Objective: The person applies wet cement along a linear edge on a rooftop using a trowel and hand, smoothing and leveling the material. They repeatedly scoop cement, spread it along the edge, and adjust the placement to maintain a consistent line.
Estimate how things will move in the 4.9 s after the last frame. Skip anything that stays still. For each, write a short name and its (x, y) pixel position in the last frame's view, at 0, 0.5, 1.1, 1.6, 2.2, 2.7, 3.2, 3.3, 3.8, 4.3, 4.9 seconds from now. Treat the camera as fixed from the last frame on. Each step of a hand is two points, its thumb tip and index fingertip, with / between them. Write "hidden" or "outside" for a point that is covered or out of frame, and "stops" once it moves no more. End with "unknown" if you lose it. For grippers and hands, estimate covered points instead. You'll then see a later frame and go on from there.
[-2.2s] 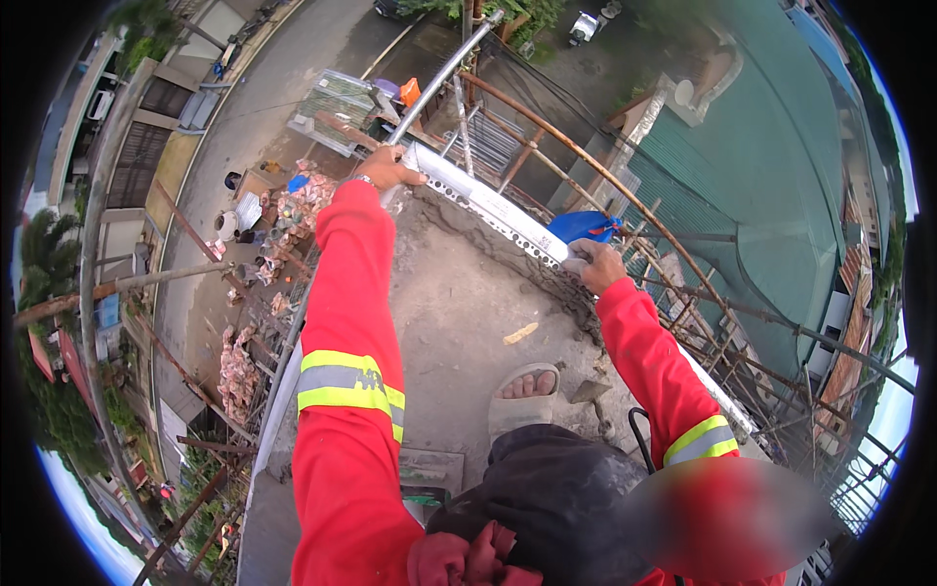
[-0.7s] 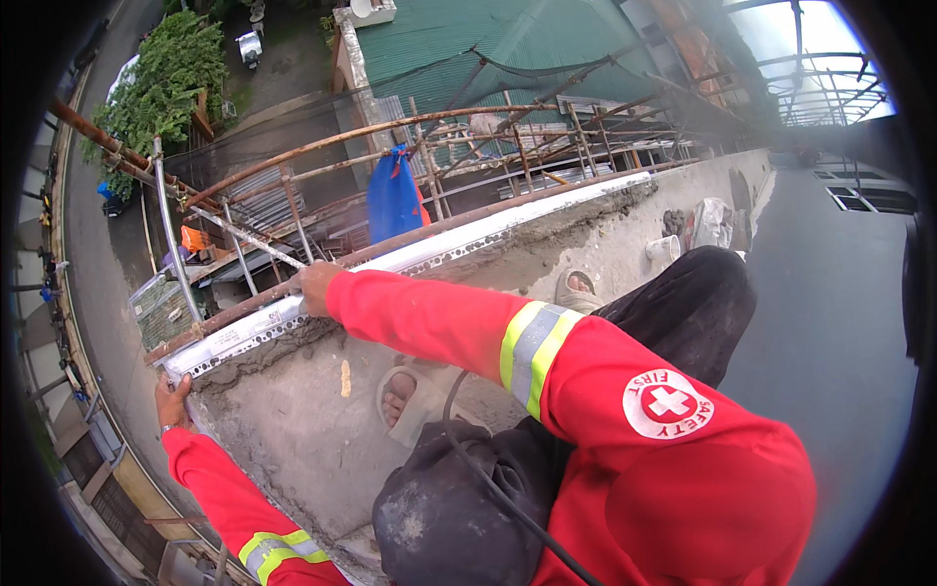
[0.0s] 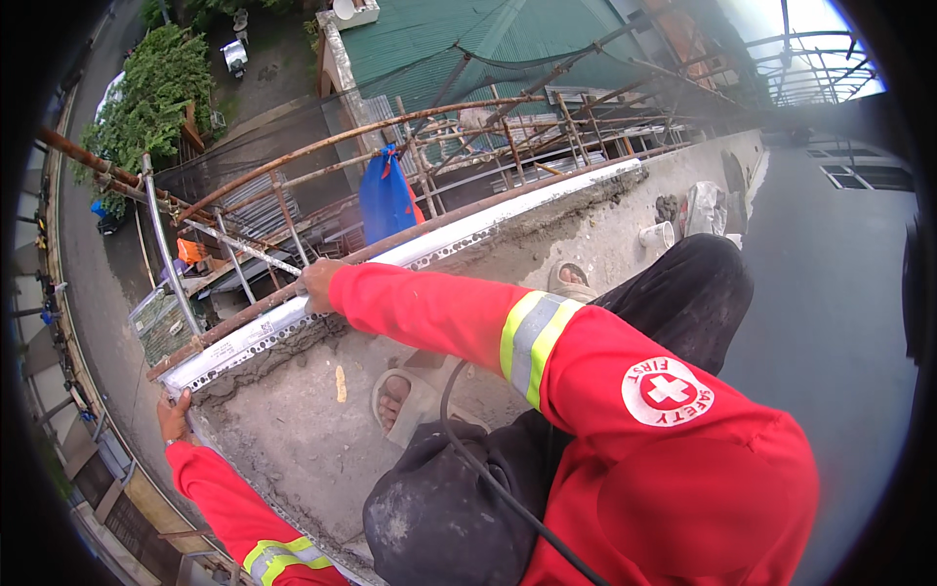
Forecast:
white perforated corner bead strip: (392, 259) (393, 258) (311, 297) (303, 296) stops
left hand: (186, 392)/(175, 375) (187, 389)/(175, 373) (198, 379)/(187, 370) (199, 372)/(191, 365) (198, 372)/(190, 361) (199, 370)/(188, 365) (200, 369)/(190, 363) (200, 368)/(190, 361) (199, 368)/(185, 361) (199, 368)/(187, 361) (189, 360)/(190, 360)
right hand: (312, 308)/(308, 299) (314, 307)/(310, 297) (324, 299)/(318, 282) (327, 294)/(323, 279) (331, 284)/(327, 271) stops

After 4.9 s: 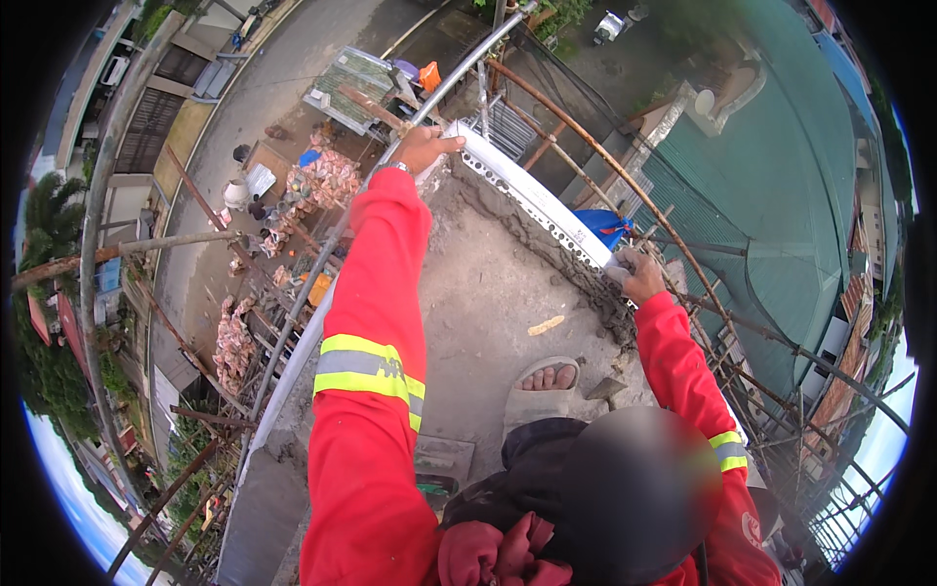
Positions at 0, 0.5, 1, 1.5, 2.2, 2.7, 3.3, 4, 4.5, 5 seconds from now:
left hand: (457, 140)/(445, 140) (462, 141)/(448, 142) (459, 141)/(450, 141) (459, 142)/(448, 139) (456, 142)/(446, 139) (463, 138)/(446, 131) (465, 140)/(444, 129) (455, 159)/(438, 132) stops

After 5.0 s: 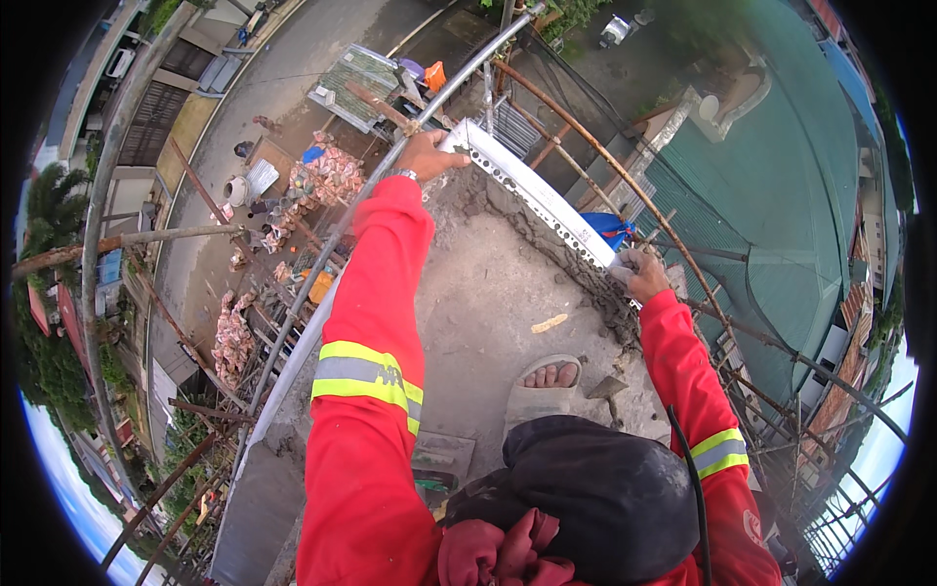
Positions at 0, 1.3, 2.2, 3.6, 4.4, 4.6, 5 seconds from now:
left hand: (465, 161)/(451, 141) (464, 166)/(449, 141) (462, 157)/(448, 140) (475, 156)/(460, 133) (472, 153)/(456, 122) (491, 159)/(499, 122) (539, 211)/(553, 196)

